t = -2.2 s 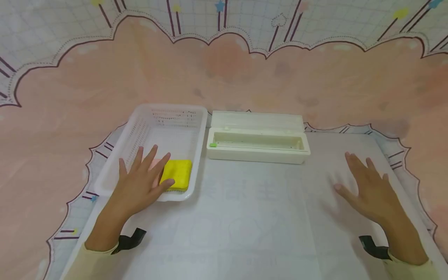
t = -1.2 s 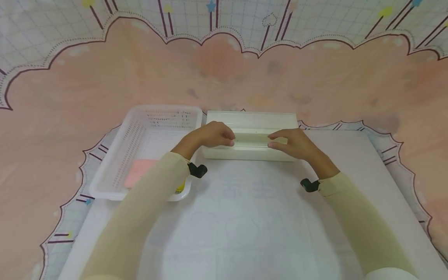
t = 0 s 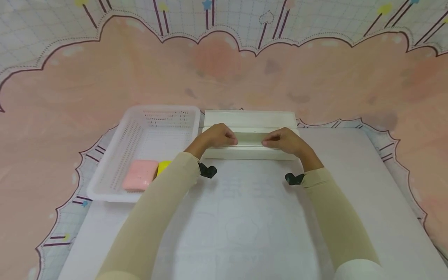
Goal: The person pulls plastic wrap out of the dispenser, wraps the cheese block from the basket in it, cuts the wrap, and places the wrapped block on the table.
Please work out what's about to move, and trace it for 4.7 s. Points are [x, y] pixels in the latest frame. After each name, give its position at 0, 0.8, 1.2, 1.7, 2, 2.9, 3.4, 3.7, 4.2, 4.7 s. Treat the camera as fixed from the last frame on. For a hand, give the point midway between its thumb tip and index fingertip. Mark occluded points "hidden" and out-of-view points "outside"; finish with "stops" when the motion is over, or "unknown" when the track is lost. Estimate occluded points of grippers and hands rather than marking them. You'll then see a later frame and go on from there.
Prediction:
clear plastic wrap sheet: [250, 142] [249, 139] [250, 138] [246, 138] [245, 138] [249, 139] [250, 138] [251, 137] [251, 133] [254, 130]
left hand: [232, 143] [232, 138] [233, 139] [218, 140] [214, 138] [211, 139] [212, 139] [211, 138] [210, 132] [207, 129]
right hand: [259, 144] [258, 140] [259, 138] [260, 135] [261, 139] [277, 141] [280, 140] [282, 135] [285, 130] [294, 127]

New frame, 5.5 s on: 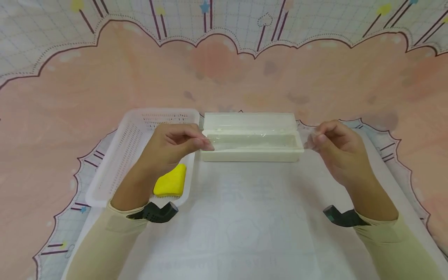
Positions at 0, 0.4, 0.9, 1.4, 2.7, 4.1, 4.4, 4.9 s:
clear plastic wrap sheet: [255, 143] [253, 161] [252, 190] [252, 187] [249, 200] stops
left hand: [201, 146] [197, 176] [205, 224] [212, 234] [208, 216] [208, 212] [183, 181] [170, 161]
right hand: [310, 139] [308, 165] [298, 206] [286, 221] [285, 213] [276, 215] stops

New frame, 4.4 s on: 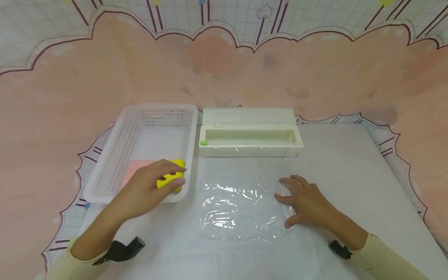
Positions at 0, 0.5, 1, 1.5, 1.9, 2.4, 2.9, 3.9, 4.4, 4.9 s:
yellow cheese block: [170, 176] [170, 176] [170, 176] [168, 177] [167, 176] [162, 159] [168, 157] [246, 192] [250, 200] [251, 200]
left hand: [182, 178] [168, 157] [168, 164] [168, 165] [164, 164] [152, 151] [150, 153] [228, 194] [234, 200] [235, 200]

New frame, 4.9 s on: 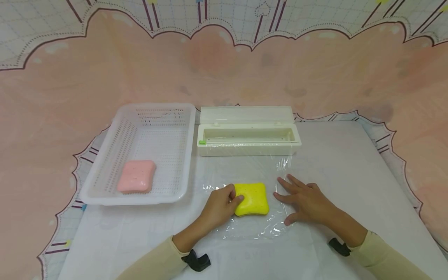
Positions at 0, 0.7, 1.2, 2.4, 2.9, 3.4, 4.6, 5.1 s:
yellow cheese block: [251, 199] [250, 199] [250, 198] [250, 198] [250, 198] [250, 198] [250, 196] [250, 178]
clear plastic wrap sheet: [246, 195] [246, 195] [246, 195] [248, 187] [248, 185] [248, 185] [248, 181] [250, 171]
left hand: [234, 200] [234, 201] [218, 223] [208, 219] [206, 202] [210, 203] [239, 205] [239, 176]
right hand: [273, 209] [275, 207] [280, 206] [282, 214] [278, 204] [277, 202] [254, 205] [249, 179]

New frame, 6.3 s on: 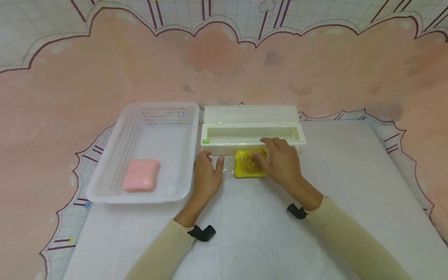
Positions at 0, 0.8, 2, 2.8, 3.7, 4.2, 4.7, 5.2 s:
green cutter slider: [206, 142] [205, 140] [215, 141] [255, 140] [301, 140] stops
left hand: [213, 155] [203, 144] [203, 146] [203, 146] [203, 146] [204, 143] [227, 147] [227, 147]
right hand: [252, 148] [206, 140] [216, 138] [254, 137] [301, 138] [296, 138] [265, 146] [268, 146]

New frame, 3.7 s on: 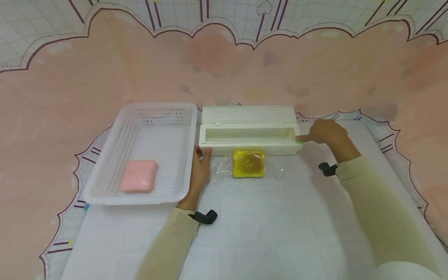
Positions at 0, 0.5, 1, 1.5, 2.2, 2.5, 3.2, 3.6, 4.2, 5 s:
yellow cheese block: [248, 164] [248, 164] [248, 164] [248, 164] [247, 164] [248, 166] [250, 178] [252, 179] [251, 180] [248, 180]
clear plastic wrap sheet: [249, 165] [249, 165] [249, 165] [249, 164] [247, 162] [248, 164] [250, 179] [254, 184] [254, 184] [250, 183]
left hand: [201, 147] [202, 143] [225, 147] [225, 148] [233, 152] [231, 153] [235, 170] [235, 178] [235, 177] [231, 193]
right hand: [299, 139] [293, 138] [263, 147] [265, 146] [261, 147] [249, 152] [246, 164] [255, 168] [253, 180] [257, 193]

